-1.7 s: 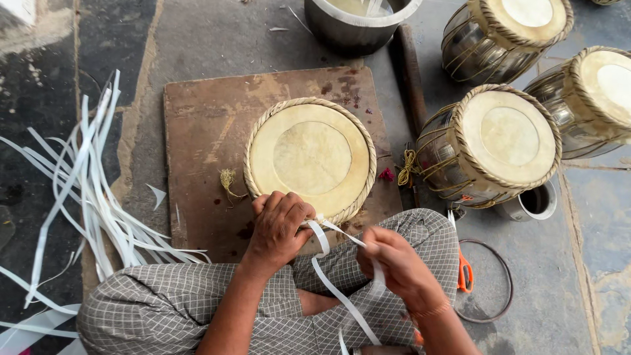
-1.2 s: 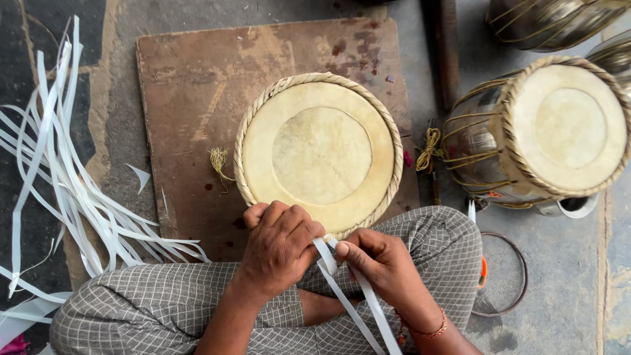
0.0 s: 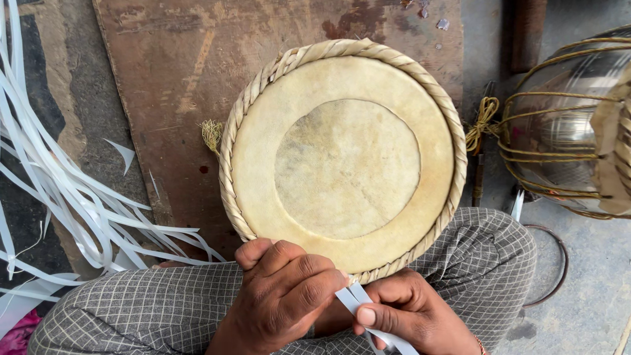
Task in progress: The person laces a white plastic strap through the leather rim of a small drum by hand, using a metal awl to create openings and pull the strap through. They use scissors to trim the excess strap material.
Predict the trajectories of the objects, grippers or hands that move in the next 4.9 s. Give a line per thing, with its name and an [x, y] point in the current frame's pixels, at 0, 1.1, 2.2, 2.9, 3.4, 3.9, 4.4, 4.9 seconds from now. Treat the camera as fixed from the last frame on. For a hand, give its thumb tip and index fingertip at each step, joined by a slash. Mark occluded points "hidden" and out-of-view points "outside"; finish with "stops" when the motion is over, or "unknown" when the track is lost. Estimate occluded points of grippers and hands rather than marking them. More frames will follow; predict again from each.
small metal drum with leather head: [343, 163] [331, 161] [318, 173] [321, 171] [322, 171] [328, 182] [325, 200] [334, 202]
white plastic lacing strap: [363, 311] [357, 172] [372, 126] [379, 128] [380, 129] [376, 154] [352, 188] [350, 182]
metal awl with wooden handle: outside outside outside outside outside outside [433, 353] [430, 354]
left hand: [345, 284]/[342, 279] [356, 234]/[333, 229] [348, 209]/[350, 180] [376, 220]/[355, 179] [374, 220]/[356, 184] [378, 246]/[365, 224] [359, 288]/[357, 281] [366, 345]/[363, 320]
right hand: [359, 312]/[366, 333] [450, 123]/[402, 121] [433, 332]/[449, 281] outside/[461, 328] [458, 354]/[461, 322] outside outside/[446, 348] outside/[438, 332]

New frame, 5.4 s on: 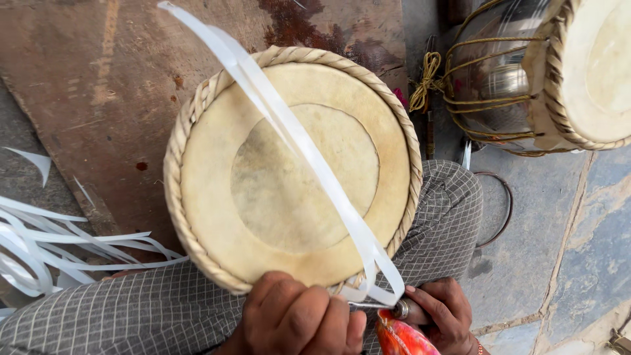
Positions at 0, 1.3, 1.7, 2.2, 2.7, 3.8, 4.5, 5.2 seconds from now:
small metal drum with leather head: [294, 173] [294, 180] [276, 170] [275, 169] [284, 173] [291, 184] [303, 225] [310, 259]
white plastic lacing strap: [311, 158] [352, 126] [331, 116] [326, 113] [315, 121] [316, 144] [379, 245] outside
metal awl with wooden handle: [405, 311] outside outside outside outside outside hidden hidden
left hand: [356, 314]/[335, 302] [341, 215]/[337, 202] [324, 198]/[318, 189] [325, 200]/[317, 186] [315, 211]/[309, 201] [338, 229]/[315, 213] [328, 250]/[326, 247] outside/[332, 347]
right hand: [395, 309]/[411, 286] [398, 297]/[413, 262] [375, 271]/[389, 227] [371, 259]/[377, 210] [381, 273]/[386, 223] [355, 269]/[320, 255] [371, 279]/[358, 252] outside/[326, 349]

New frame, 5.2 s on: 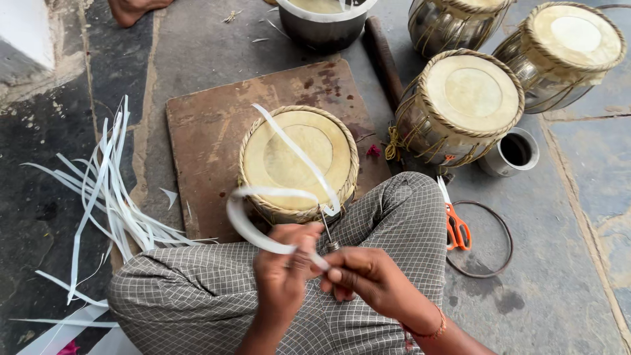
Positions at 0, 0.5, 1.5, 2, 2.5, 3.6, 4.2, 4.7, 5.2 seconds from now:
white plastic lacing strap: [258, 232] [303, 212] [289, 175] [301, 179] [316, 179] [341, 213] [351, 195] [355, 196] [367, 202]
metal awl with wooden handle: [332, 246] [332, 246] [335, 255] [340, 259] [386, 343] stops
left hand: [309, 246]/[318, 233] [361, 270]/[362, 261] [311, 197]/[302, 207] [327, 214]/[317, 206] [323, 225]/[322, 212] [322, 226]/[318, 208] [323, 232]/[326, 226] [333, 232]/[327, 218] [333, 233]/[327, 215]
right hand: [336, 275]/[324, 273] [362, 276]/[359, 283] [340, 279]/[340, 252] [333, 275]/[334, 262] [364, 294]/[369, 280] [356, 246]/[361, 245] [338, 241]/[342, 237] [346, 246]/[357, 242] [362, 229]/[364, 233]

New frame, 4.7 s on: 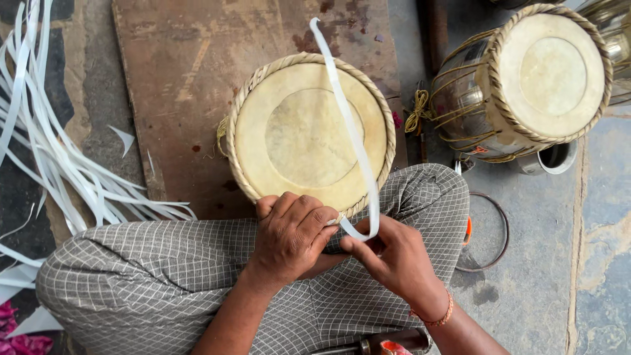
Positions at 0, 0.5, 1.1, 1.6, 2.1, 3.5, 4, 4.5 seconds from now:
small metal drum with leather head: [311, 138] [311, 136] [307, 114] [293, 90] [296, 89] [309, 95] [297, 90] [307, 91]
white plastic lacing strap: [371, 187] [384, 198] [378, 204] [359, 162] [368, 177] [396, 207] [393, 199] [411, 208]
metal awl with wooden handle: [373, 345] [373, 345] [395, 326] [390, 197] [405, 172] [405, 163] [400, 159] hidden
left hand: [338, 229]/[334, 216] [336, 230]/[335, 211] [341, 159]/[327, 160] [319, 91]/[304, 97] [336, 102]/[323, 106] [351, 126]/[347, 121] [339, 116]/[331, 98] [362, 126]/[353, 121]
right hand: [349, 245]/[360, 238] [371, 229]/[370, 229] [405, 334]/[389, 317] [392, 221]/[400, 183] [416, 200]/[408, 163] [414, 177]/[390, 144] [403, 175]/[389, 130] [397, 107]/[401, 96]

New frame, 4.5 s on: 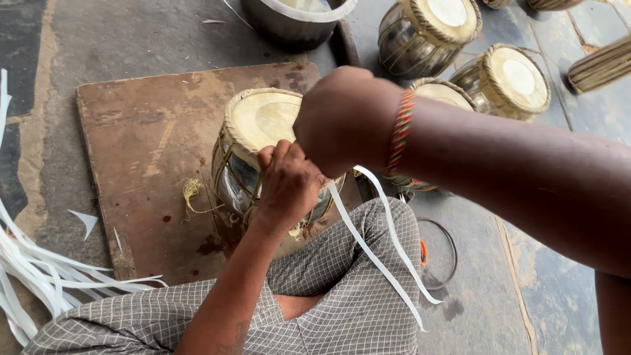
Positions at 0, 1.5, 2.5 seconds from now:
small metal drum with leather head: [271, 153] [282, 188] [284, 198]
white plastic lacing strap: [375, 237] [361, 234] [347, 269]
metal awl with wooden handle: hidden [388, 194] [327, 182]
left hand: [321, 175]/[313, 172] [317, 256]/[312, 254] [319, 278]/[317, 267]
right hand: [349, 156]/[350, 148] [457, 171]/[452, 144] [322, 155]/[323, 147]

